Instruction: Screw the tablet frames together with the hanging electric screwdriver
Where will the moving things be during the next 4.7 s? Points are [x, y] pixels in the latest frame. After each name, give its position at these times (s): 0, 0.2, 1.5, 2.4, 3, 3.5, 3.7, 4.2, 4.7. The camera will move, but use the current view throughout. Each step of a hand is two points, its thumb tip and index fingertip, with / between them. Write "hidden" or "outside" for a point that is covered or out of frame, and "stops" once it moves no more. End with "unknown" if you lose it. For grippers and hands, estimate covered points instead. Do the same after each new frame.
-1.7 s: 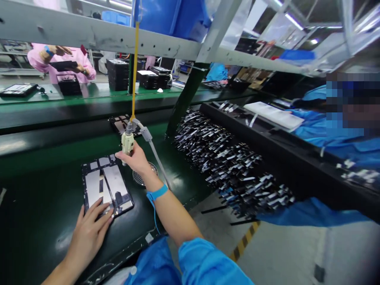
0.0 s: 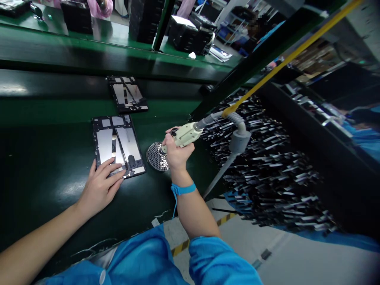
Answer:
pale green electric screwdriver: [186, 135] [187, 134] [147, 158] [193, 141] [197, 144] [146, 156] [143, 156] [140, 159] [158, 158]
left hand: [119, 179]/[125, 173] [119, 179]/[125, 173] [119, 178]/[126, 173] [119, 178]/[126, 173] [121, 178]/[126, 170] [122, 179]/[126, 169] [122, 179]/[127, 169] [122, 179]/[127, 168] [122, 176]/[128, 166]
right hand: [167, 133]/[170, 131] [167, 133]/[171, 131] [122, 164]/[125, 158] [172, 140]/[177, 138] [170, 140]/[175, 137] [120, 161]/[123, 152] [118, 161]/[122, 153] [115, 165]/[119, 159] [136, 163]/[138, 158]

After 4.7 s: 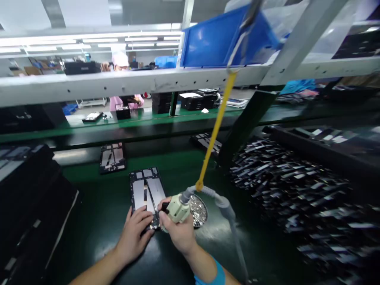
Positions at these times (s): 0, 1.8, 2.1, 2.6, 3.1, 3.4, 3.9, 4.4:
pale green electric screwdriver: [179, 208] hidden [188, 190] [185, 189] [182, 191] [182, 188] [179, 190] [177, 192]
black tablet frame with silver panel: [148, 196] [139, 170] stops
black tablet frame with silver panel: [113, 157] [114, 165] [141, 210] [139, 224] [136, 227] [143, 230] [143, 230] [135, 228]
left hand: [152, 231]/[157, 220] [99, 168]/[95, 163] [120, 206]/[115, 196] [112, 225]/[109, 212] [116, 235]/[110, 219] [171, 263]/[181, 253] [170, 252]/[171, 263] [138, 257]/[135, 252]

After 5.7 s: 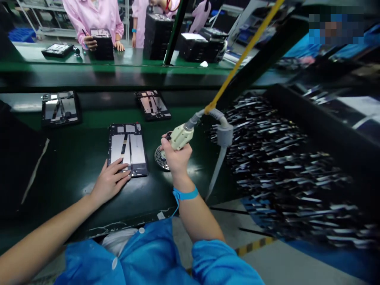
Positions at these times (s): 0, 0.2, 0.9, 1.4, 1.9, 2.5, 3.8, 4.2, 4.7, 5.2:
pale green electric screwdriver: [180, 136] [188, 141] [190, 145] [174, 146] [153, 151] [187, 149] [163, 147] [146, 151] stops
left hand: [127, 178]/[130, 175] [130, 175]/[134, 172] [128, 176]/[133, 173] [130, 174]/[135, 170] [129, 173]/[136, 170] [130, 174]/[135, 171] [132, 176]/[134, 166] stops
right hand: [162, 138]/[165, 136] [169, 142]/[171, 140] [169, 145]/[173, 144] [153, 147]/[157, 142] [133, 154]/[135, 150] [162, 147]/[166, 144] [141, 148]/[145, 143] [126, 155]/[129, 150] unknown

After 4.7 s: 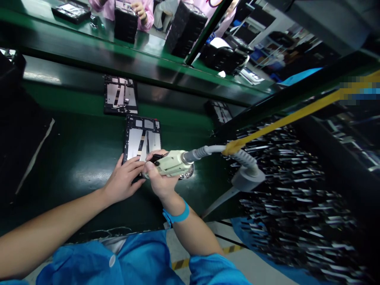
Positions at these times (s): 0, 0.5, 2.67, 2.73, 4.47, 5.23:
pale green electric screwdriver: [174, 162] [172, 163] [192, 169] [185, 165] [182, 151] [192, 147]
black tablet frame with silver panel: [142, 143] [142, 143] [153, 130] [152, 118] [165, 98] [165, 98]
black tablet frame with silver panel: [121, 94] [121, 94] [121, 94] [121, 94] hidden [152, 174]
left hand: [141, 178]/[147, 168] [141, 178]/[147, 168] [140, 154]/[145, 146] [140, 142]/[143, 135] unknown

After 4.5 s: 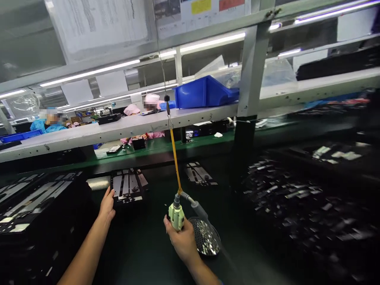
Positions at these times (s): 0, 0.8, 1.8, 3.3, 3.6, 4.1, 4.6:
pale green electric screwdriver: [176, 216] [183, 211] [175, 212] [209, 221] [210, 221] [208, 220] [172, 222]
black tablet frame with silver panel: hidden [156, 243] [154, 246] [155, 226] stops
right hand: [165, 218]/[167, 220] [170, 215]/[173, 215] [165, 219]/[169, 217] [192, 219]/[195, 218] [192, 220]/[196, 220] [192, 219]/[197, 219] [158, 226]/[161, 221]

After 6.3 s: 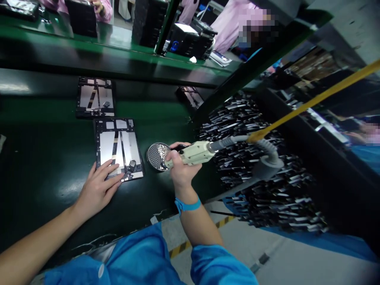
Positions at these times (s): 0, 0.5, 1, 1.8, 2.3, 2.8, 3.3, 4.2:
pale green electric screwdriver: [195, 154] [193, 154] [197, 154] [143, 162] [137, 166] [153, 158] [150, 158] [146, 152]
black tablet frame with silver panel: [118, 149] [118, 149] [118, 149] [118, 149] [118, 149] [109, 106] [100, 86] [100, 86]
black tablet frame with silver panel: [96, 97] [96, 97] [96, 97] [96, 97] [96, 97] [96, 97] [39, 86] hidden
left hand: [117, 182]/[124, 176] [117, 182]/[124, 176] [118, 182]/[124, 176] [120, 183]/[125, 172] [119, 182]/[125, 173] [112, 129]/[114, 122] [72, 103]/[65, 95] unknown
right hand: [173, 149]/[175, 147] [172, 150]/[174, 148] [175, 149]/[179, 147] [117, 167]/[121, 158] [113, 171]/[115, 164] [130, 161]/[132, 156] [132, 162]/[132, 159] [134, 157]/[132, 156]

